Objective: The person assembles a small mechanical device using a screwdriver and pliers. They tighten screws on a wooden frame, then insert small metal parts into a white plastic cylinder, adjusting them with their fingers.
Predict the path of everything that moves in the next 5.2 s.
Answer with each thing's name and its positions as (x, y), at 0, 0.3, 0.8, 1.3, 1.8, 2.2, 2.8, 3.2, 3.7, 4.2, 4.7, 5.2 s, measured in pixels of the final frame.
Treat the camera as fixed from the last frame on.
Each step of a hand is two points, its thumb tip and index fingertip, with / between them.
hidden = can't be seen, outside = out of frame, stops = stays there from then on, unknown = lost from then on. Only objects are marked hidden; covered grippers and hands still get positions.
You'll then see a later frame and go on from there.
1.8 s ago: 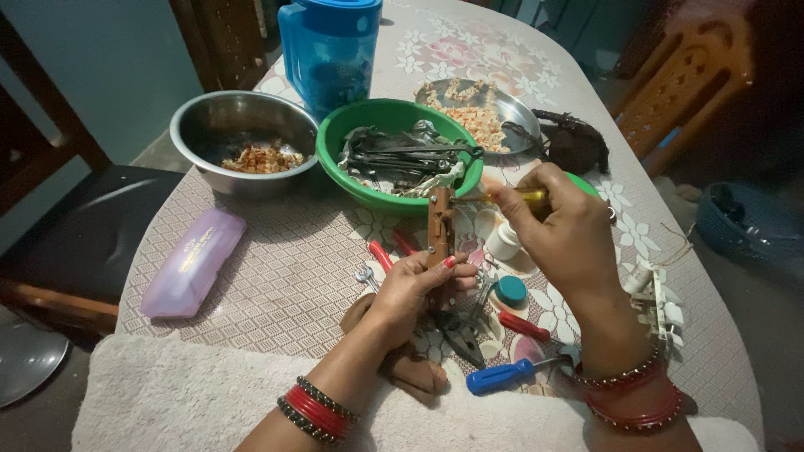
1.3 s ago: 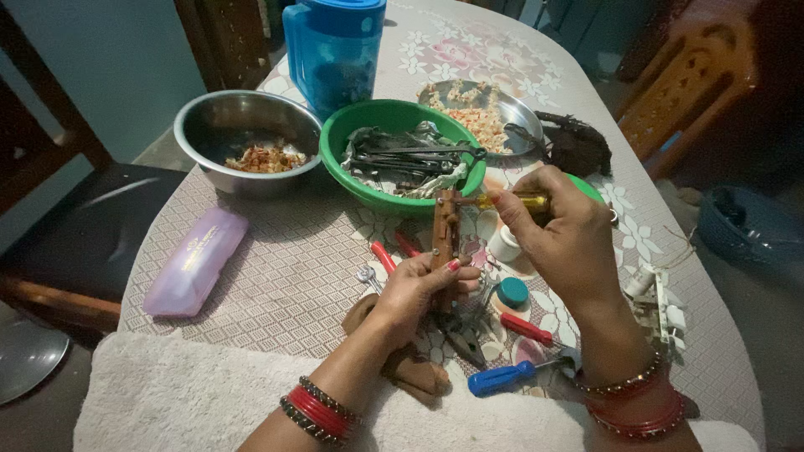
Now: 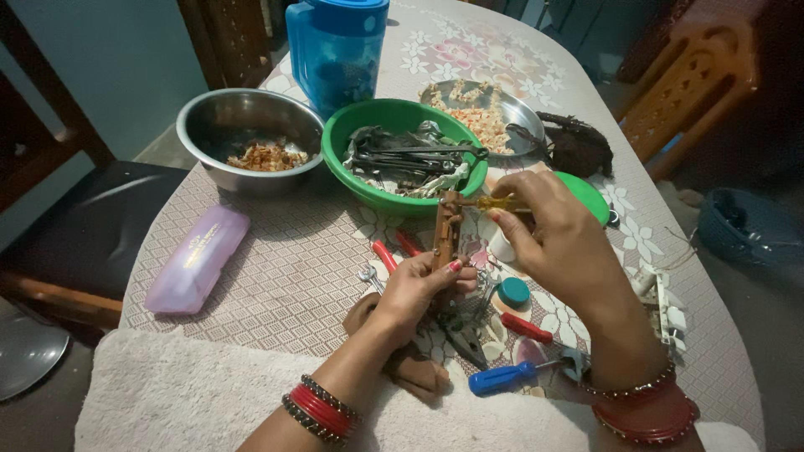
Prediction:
brown wooden frame with screws: (445, 244) (448, 244) (450, 245) (464, 247) (454, 244) (455, 243) (456, 244) (455, 244) (457, 245) (457, 246) (453, 243) (434, 236)
yellow-handled screwdriver: (509, 203) (514, 201) (511, 198) (520, 184) (514, 197) (513, 196) (511, 195) (509, 197) (511, 199) (510, 205) (511, 201) (495, 221)
left hand: (456, 260)/(465, 263) (458, 266)/(465, 266) (459, 268)/(467, 266) (468, 273)/(477, 273) (462, 264)/(474, 267) (463, 266)/(474, 270) (465, 266)/(475, 269) (463, 266)/(474, 266) (461, 270)/(469, 270) (463, 269)/(472, 270) (460, 266)/(466, 266) (450, 258)/(459, 248)
right hand: (491, 216)/(500, 192) (502, 196)/(520, 179) (509, 200)/(519, 180) (526, 182)/(532, 177) (517, 189)/(524, 186) (513, 190)/(522, 185) (512, 190)/(521, 184) (508, 192)/(519, 183) (504, 197)/(535, 194) (504, 206)/(530, 203) (506, 198)/(522, 196) (492, 229)/(498, 216)

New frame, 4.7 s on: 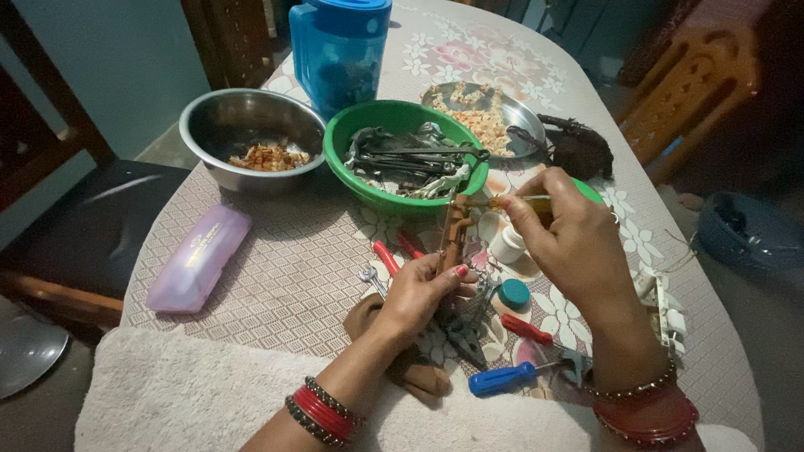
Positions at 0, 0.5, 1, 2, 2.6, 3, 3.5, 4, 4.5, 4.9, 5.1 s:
brown wooden frame with screws: (454, 245) (435, 237) (437, 237) (434, 238) (426, 233) stops
yellow-handled screwdriver: (511, 203) (495, 223) (479, 231) (479, 236) (474, 237) stops
left hand: (460, 268)/(466, 268) (450, 259)/(459, 250) (452, 261)/(461, 253) (448, 262)/(452, 258) (441, 254)/(446, 252) stops
right hand: (507, 200)/(522, 198) (492, 231)/(498, 218) (476, 242)/(482, 225) (463, 237)/(480, 206) (472, 243)/(492, 231) (470, 244)/(492, 235) (467, 240)/(477, 205) (471, 245)/(488, 221) (469, 243)/(481, 221) (470, 242)/(492, 223) (470, 244)/(482, 221)

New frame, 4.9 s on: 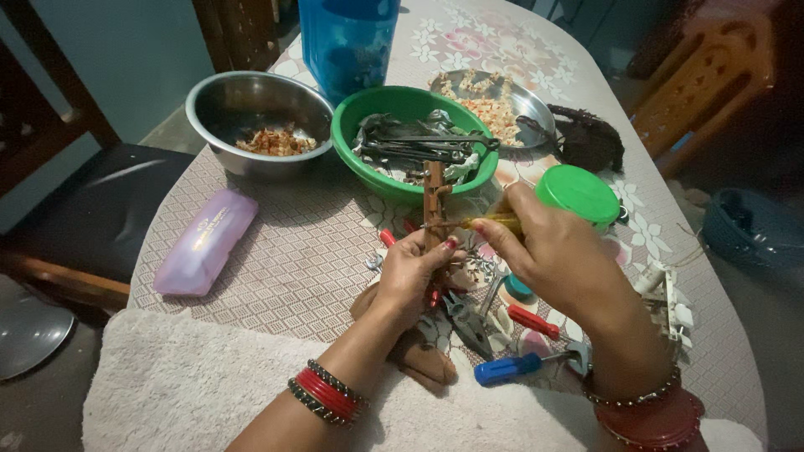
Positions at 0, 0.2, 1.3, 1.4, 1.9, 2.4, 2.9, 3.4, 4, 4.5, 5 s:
yellow-handled screwdriver: (482, 222) (482, 220) (482, 222) (484, 222) (484, 222) (486, 223) (485, 224) (500, 213) (506, 214) (505, 217) (500, 217)
right hand: (480, 229)/(503, 210) (481, 229)/(494, 207) (480, 228)/(499, 207) (482, 225)/(502, 212) (482, 222)/(506, 212) (478, 234)/(493, 192) (480, 227)/(496, 187) (492, 214)/(509, 207) (510, 218)/(518, 206) (503, 222)/(510, 206) (504, 234)/(505, 208)

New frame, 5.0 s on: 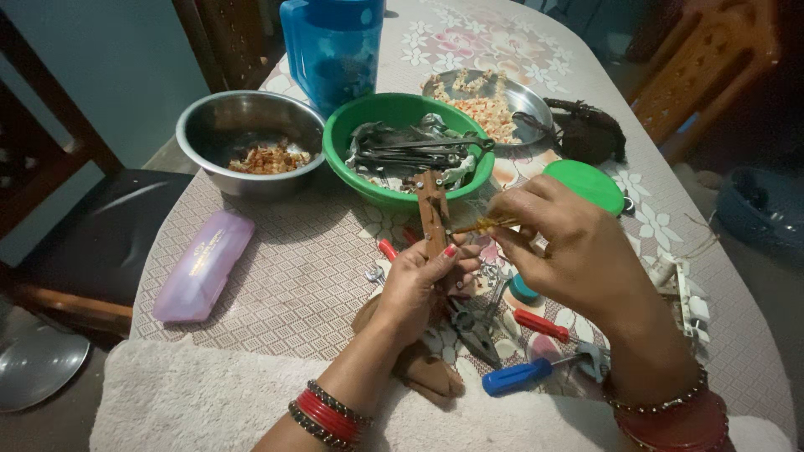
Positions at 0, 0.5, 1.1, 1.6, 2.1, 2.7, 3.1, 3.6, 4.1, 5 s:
brown wooden frame with screws: (436, 230) (437, 229) (434, 231) (436, 231) (435, 231) (438, 232) (440, 230) (413, 221) stops
yellow-handled screwdriver: (492, 223) (495, 226) (493, 222) (494, 225) (494, 224) (497, 224) (497, 215) (497, 242) (487, 247) (481, 247)
left hand: (452, 245)/(468, 239) (454, 248)/(468, 241) (450, 249)/(460, 243) (451, 249)/(460, 244) (450, 250)/(459, 244) (452, 251)/(461, 244) (441, 240)/(463, 241) (404, 223)/(429, 218) stops
right hand: (498, 240)/(497, 214) (488, 235)/(506, 222) (489, 229)/(495, 189) (487, 228)/(512, 218) (484, 231)/(495, 189) (491, 223)/(514, 216) (488, 208)/(519, 207) (497, 248)/(499, 231) (491, 257)/(491, 235) (470, 258)/(484, 227)

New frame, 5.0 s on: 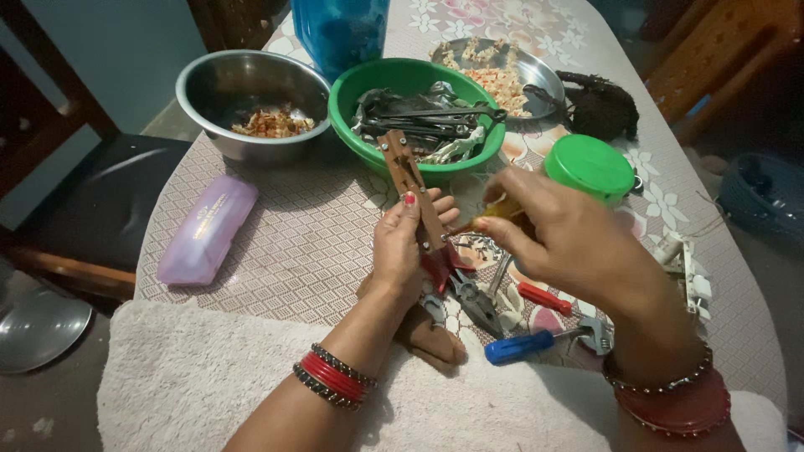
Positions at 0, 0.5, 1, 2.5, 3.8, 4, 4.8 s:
right hand: (480, 227)/(495, 197) (474, 218)/(482, 181) (485, 213)/(500, 186) (478, 221)/(502, 200) (488, 218)/(516, 205) (481, 218)/(497, 199) (488, 207)/(510, 194)

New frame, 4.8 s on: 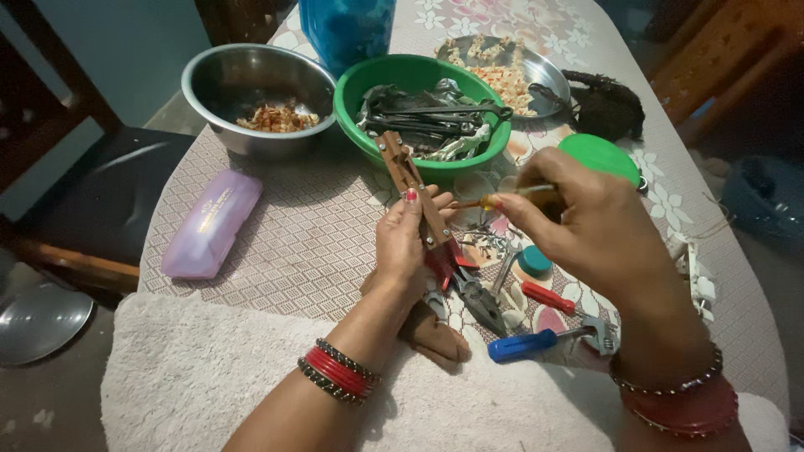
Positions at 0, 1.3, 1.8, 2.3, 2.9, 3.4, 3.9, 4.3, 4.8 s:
yellow-handled screwdriver: (505, 200) (481, 221) stops
right hand: (496, 204)/(518, 192) (474, 230)/(502, 213) (470, 227)/(499, 204) (471, 224)/(483, 181) (479, 224)/(507, 208) (478, 227)/(489, 188) (475, 226)/(496, 200) (477, 220)/(497, 199) (492, 231)/(518, 215)

